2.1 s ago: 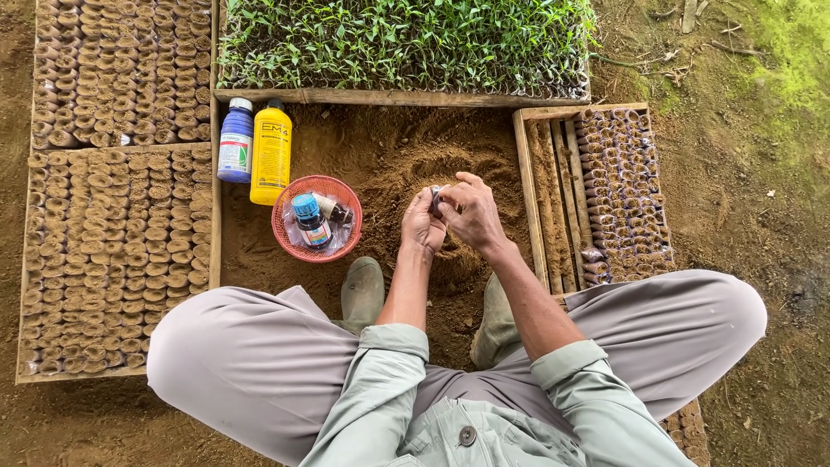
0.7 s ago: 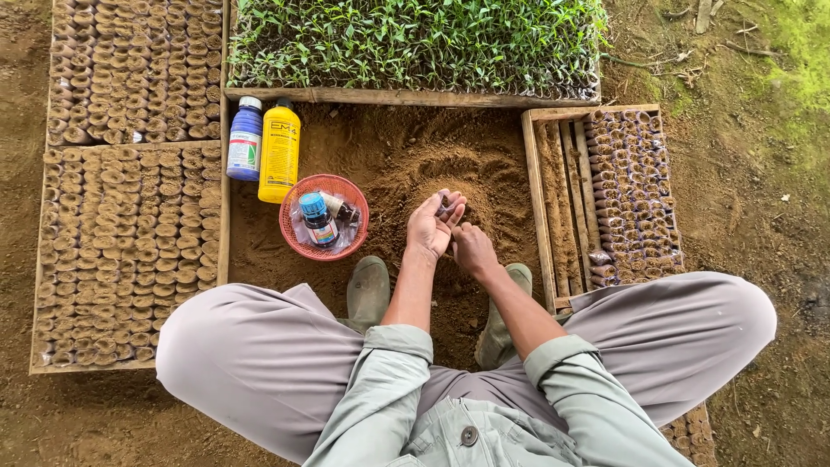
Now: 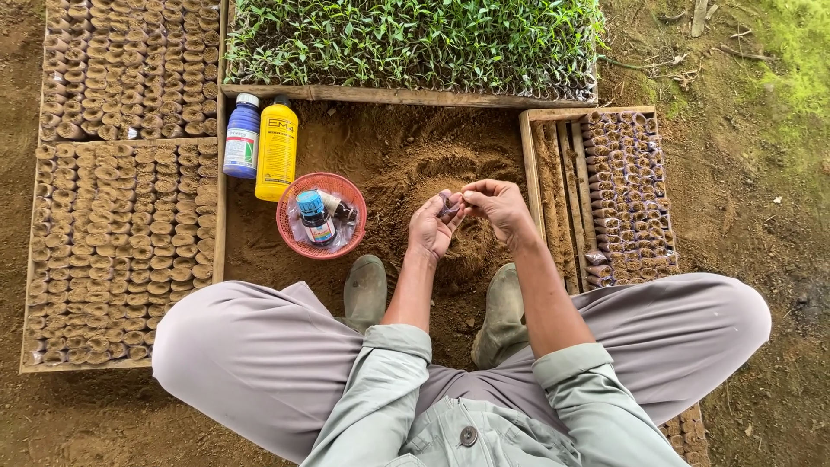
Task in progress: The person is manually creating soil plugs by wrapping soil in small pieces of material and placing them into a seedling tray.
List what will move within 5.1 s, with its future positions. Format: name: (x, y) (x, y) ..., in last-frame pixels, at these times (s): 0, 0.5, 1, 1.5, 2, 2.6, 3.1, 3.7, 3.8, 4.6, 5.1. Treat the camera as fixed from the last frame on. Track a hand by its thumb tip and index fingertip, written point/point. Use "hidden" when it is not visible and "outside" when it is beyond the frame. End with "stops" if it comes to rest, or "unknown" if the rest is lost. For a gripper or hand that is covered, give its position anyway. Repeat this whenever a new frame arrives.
right hand: (464, 194)/(463, 187) (464, 194)/(459, 188) (467, 207)/(449, 196) (461, 239)/(468, 235) (462, 231)/(457, 226) (460, 193)/(457, 186) (467, 200)/(452, 192) (453, 216)/(450, 210) (453, 211)/(450, 208) (454, 243)/(456, 241) (472, 193)/(474, 185)

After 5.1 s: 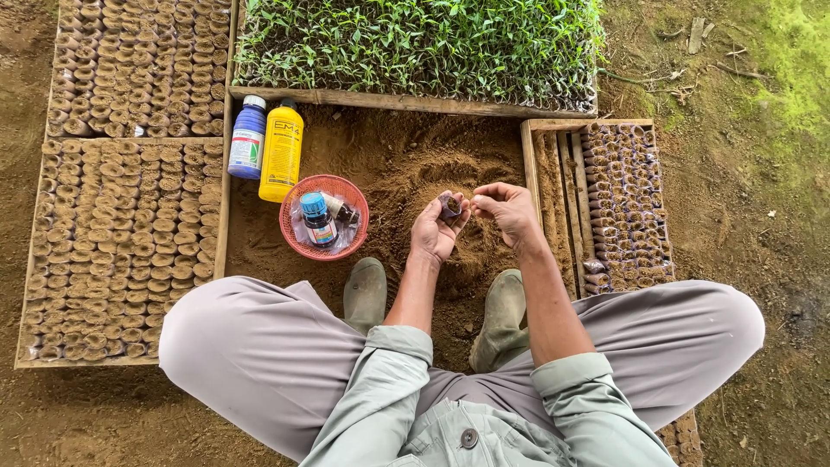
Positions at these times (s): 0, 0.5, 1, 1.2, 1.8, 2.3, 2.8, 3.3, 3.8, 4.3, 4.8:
small plastic soil-plug sleeve: (449, 208) (453, 209) (454, 208) (458, 212) (461, 207) (448, 209) (448, 206) (451, 209) (456, 208) (465, 209) (455, 212)
left hand: (436, 198)/(446, 190) (441, 199)/(450, 193) (441, 200)/(451, 195) (448, 201)/(460, 199) (452, 200)/(461, 197) (436, 201)/(445, 197) (437, 199)/(445, 197) (440, 201)/(444, 200) (445, 201)/(451, 199) (459, 205)/(461, 199) (444, 200)/(452, 199)
right hand: (474, 198)/(477, 191) (471, 204)/(456, 196) (468, 196)/(465, 189) (464, 202)/(462, 202) (464, 206)/(464, 195) (472, 223)/(473, 217) (458, 245)/(453, 241) (462, 200)/(460, 194) (468, 200)/(466, 191) (472, 198)/(464, 195) (467, 222)/(470, 220)

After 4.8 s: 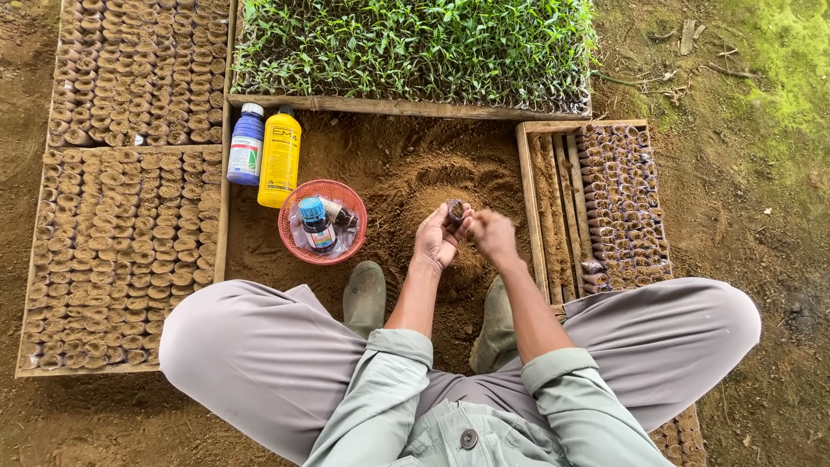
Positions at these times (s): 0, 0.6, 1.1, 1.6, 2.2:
right hand: (466, 225)/(469, 223) (466, 233)/(464, 232) (469, 203)/(461, 197) (462, 208)/(461, 196) (460, 206)/(463, 197)

